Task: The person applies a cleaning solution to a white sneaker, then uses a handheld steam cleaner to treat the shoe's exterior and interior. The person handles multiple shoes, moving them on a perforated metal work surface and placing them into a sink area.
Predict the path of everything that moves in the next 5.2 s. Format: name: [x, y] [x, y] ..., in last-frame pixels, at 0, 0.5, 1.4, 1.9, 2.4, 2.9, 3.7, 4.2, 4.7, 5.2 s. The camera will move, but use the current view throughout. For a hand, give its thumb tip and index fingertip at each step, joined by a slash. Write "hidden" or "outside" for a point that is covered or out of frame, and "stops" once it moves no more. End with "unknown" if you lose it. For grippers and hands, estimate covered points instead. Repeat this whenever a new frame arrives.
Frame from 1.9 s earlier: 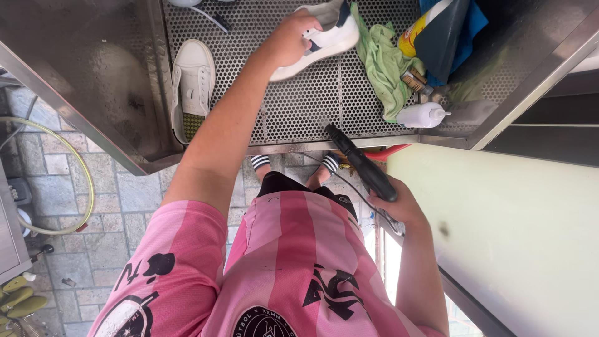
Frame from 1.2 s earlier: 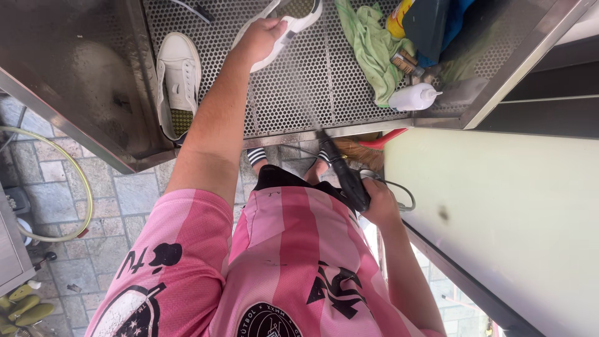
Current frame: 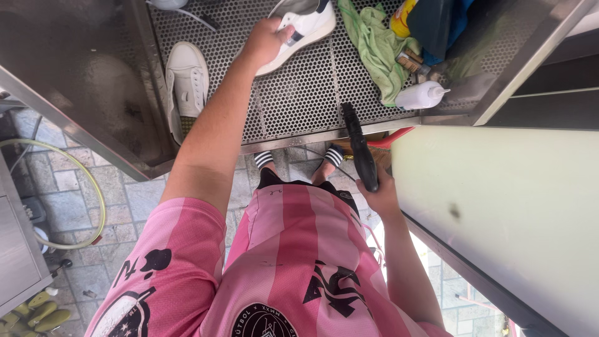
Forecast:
white sneaker with navy accents: [298, 33] [290, 33] [287, 33] [288, 13] [295, 28] [292, 33] [286, 33] [292, 26] [296, 30] [288, 28]
black cleaner spray gun: [360, 150] [373, 134] [331, 136] [372, 131] [368, 127] [335, 148] [341, 147] [363, 132] [362, 134] [360, 127]
left hand: [293, 29]/[291, 30] [279, 51]/[263, 21] [254, 60]/[262, 18] [256, 39]/[281, 13] [277, 70]/[255, 28] [271, 82]/[263, 34] [258, 63]/[264, 37] [315, 92]/[321, 72] [281, 38]/[277, 33] [248, 12]/[269, 18]
right hand: [358, 181]/[367, 165] [367, 168]/[374, 157] [348, 166]/[351, 149] [365, 164]/[371, 155] [366, 161]/[373, 149] [346, 173]/[352, 160] [353, 173]/[357, 156] [361, 163]/[368, 148] [361, 165]/[370, 150] [355, 159]/[365, 147]

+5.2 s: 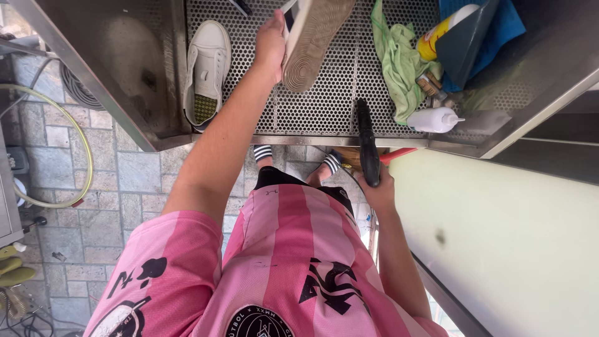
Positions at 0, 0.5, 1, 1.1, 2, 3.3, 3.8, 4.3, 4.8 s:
white sneaker with navy accents: [314, 36] [305, 32] [382, 32] [399, 35] [358, 47] stops
white sneaker with navy accents: [207, 75] [207, 75] [207, 75] [207, 75] [243, 49] [233, 23] [232, 23] [242, 28] [215, 53]
black cleaner spray gun: [368, 144] [372, 147] [384, 149] [385, 150] [341, 137] [324, 141] [314, 142] [331, 144] [328, 139]
left hand: [277, 14]/[297, 23] [297, 32]/[315, 35] [396, 47]/[394, 30] [413, 59]/[421, 38] [242, 63]/[246, 64] [278, 42]/[268, 50] [298, 42]/[293, 59] [299, 61]/[278, 67] [269, 72]/[291, 48]
right hand: [358, 175]/[370, 165] [361, 176]/[371, 169] [370, 178]/[379, 176] [369, 181]/[378, 179] [340, 174]/[351, 157] [322, 176]/[333, 160] [321, 174]/[328, 158] [330, 173]/[340, 161] [327, 169]/[336, 156]

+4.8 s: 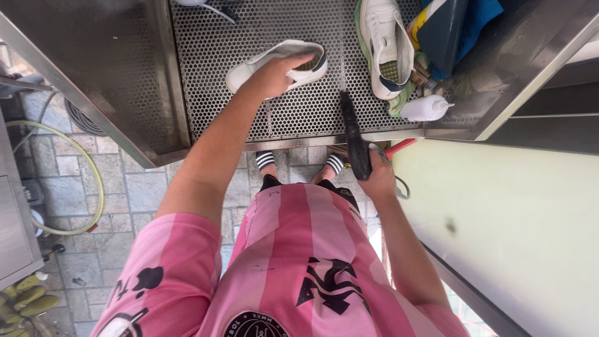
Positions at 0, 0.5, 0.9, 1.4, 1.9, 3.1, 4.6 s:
white sneaker with navy accents: [277, 67] [263, 46] [273, 49] [280, 39] [289, 43] [296, 60] [280, 74]
black cleaner spray gun: [356, 137] [354, 161] [363, 154] [354, 144] [362, 140] [364, 132] [322, 98]
left hand: [292, 77]/[314, 50] [272, 15]/[288, 21] [278, 20]/[278, 21] [297, 8]/[297, 11] [284, 78]/[295, 38] [308, 75]/[296, 39] [283, 105]/[296, 41]
right hand: [357, 166]/[365, 153] [371, 182]/[374, 165] [365, 182]/[372, 163] [359, 177]/[367, 153] [363, 171]/[371, 156] [365, 167]/[372, 150] [328, 126]/[334, 122]

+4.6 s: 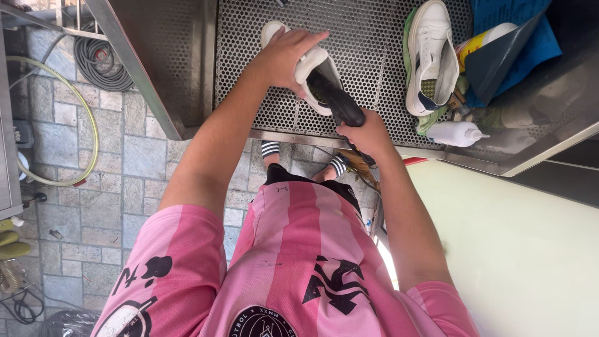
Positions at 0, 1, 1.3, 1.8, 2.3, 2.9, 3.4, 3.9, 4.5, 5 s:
white sneaker with navy accents: [303, 68] [302, 58] [299, 56] [303, 54] [304, 55] [305, 55] [303, 50] [311, 52] stops
black cleaner spray gun: [339, 101] [342, 91] [345, 91] [354, 103] [349, 103] [348, 95] [362, 104] [341, 109] [333, 91] [337, 88]
left hand: [297, 99]/[325, 37] [306, 89]/[305, 28] [306, 72]/[302, 26] [266, 27]/[272, 23] [299, 28]/[295, 28] [299, 30]/[290, 25] [302, 48]/[257, 44] [318, 42]/[321, 22] [312, 13]/[314, 24] [312, 14]/[312, 27]
right hand: [339, 131]/[345, 128] [345, 127]/[349, 121] [349, 131]/[354, 122] [354, 143]/[359, 132] [350, 139]/[358, 135] [350, 135]/[356, 130] [361, 145]/[366, 135] [343, 145]/[349, 140] [333, 127]/[342, 124] [339, 126]/[344, 124]

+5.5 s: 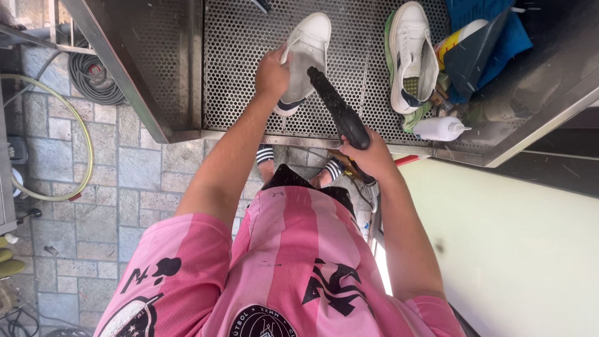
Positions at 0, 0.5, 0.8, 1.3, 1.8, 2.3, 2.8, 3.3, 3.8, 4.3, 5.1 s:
white sneaker with navy accents: [302, 64] [265, 38] [265, 44] [284, 40] [290, 67] [297, 65] [295, 64] [292, 62] [294, 58] [293, 59] [302, 53]
black cleaner spray gun: [340, 110] [351, 134] [355, 137] [354, 138] [344, 136] [324, 116] [326, 84] [316, 85] [313, 84] [312, 90] [384, 132]
left hand: [288, 55]/[284, 36] [273, 46]/[292, 19] [280, 68]/[294, 44] [286, 40]/[281, 28] [274, 85]/[300, 47] [317, 31]/[302, 20] [284, 52]/[288, 26] [278, 48]/[280, 24] [277, 39]/[279, 26] [274, 40]/[275, 28] [302, 66]/[303, 62]
right hand: [341, 147]/[345, 136] [350, 170]/[355, 159] [350, 172]/[356, 161] [350, 173]/[357, 162] [347, 174]/[352, 159] [325, 152]/[333, 142] [320, 114]/[323, 114] [314, 117]/[319, 122] [311, 122]/[317, 123] [313, 128]/[317, 127] [379, 170]/[387, 158]

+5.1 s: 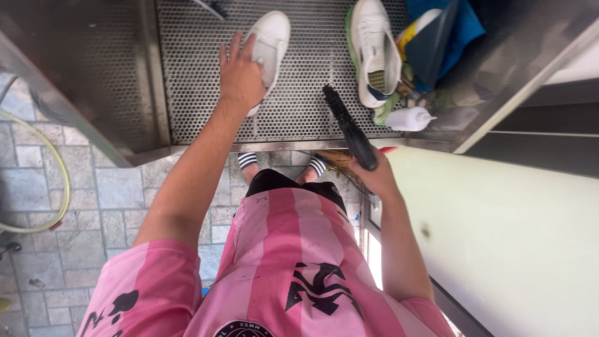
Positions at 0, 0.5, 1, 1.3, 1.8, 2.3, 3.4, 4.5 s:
white sneaker with navy accents: [376, 52] [365, 35] [314, 59] [317, 66] [319, 66] [316, 62] [314, 60] [299, 51]
white sneaker with navy accents: [263, 61] [239, 61] stops
black cleaner spray gun: [350, 128] [383, 138] [381, 128] [352, 117] [344, 109] [345, 105] [351, 97] [322, 95]
left hand: [260, 75]/[260, 71] [359, 42]/[358, 32] [289, 51]/[288, 58] [290, 40]/[314, 18] [301, 54]/[303, 30] [298, 51]/[300, 33] [295, 49]/[288, 27] [274, 38]/[280, 29]
right hand: [351, 165]/[357, 153] [384, 172]/[387, 163] [383, 162]/[386, 153] [352, 151]/[357, 142] [339, 140]/[345, 135] [344, 134]/[350, 130] [349, 135]/[351, 127] [322, 127]/[326, 127]

